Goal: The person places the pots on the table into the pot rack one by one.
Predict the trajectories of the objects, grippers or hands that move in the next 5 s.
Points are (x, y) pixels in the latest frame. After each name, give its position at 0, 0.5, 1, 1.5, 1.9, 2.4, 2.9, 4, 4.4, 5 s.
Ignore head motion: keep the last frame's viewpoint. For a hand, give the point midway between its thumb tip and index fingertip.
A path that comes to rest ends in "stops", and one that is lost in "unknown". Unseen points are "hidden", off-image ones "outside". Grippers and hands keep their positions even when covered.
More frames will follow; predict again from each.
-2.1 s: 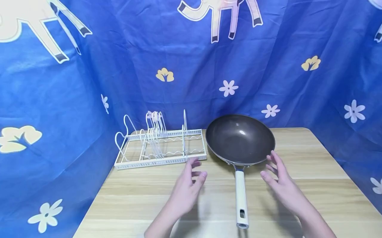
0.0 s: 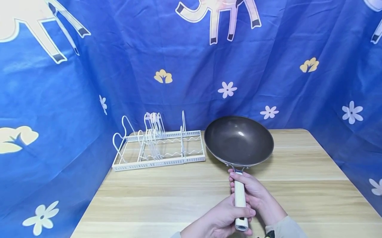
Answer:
white wok with black interior: (239, 145) (239, 145) (240, 145) (243, 146) (244, 139) (241, 131) (234, 126) (207, 108) (197, 103) (179, 100)
left hand: (244, 210) (241, 211) (237, 213) (237, 220) (238, 223) (233, 219) (224, 220) (209, 214) (205, 216) (194, 211)
right hand: (221, 174) (219, 178) (218, 180) (220, 182) (220, 182) (216, 181) (210, 184) (191, 181) (185, 178) (172, 177)

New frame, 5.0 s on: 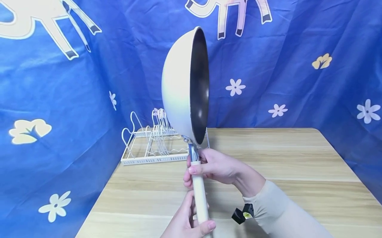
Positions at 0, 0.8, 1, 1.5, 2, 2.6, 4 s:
white wok with black interior: (186, 96) (171, 100) (173, 106) (172, 114) (176, 120) stops
left hand: (199, 206) (184, 200) (184, 200) (186, 199) (186, 199) (188, 199) (192, 195)
right hand: (178, 171) (165, 169) (166, 169) (168, 171) (170, 172) (171, 173) (173, 170)

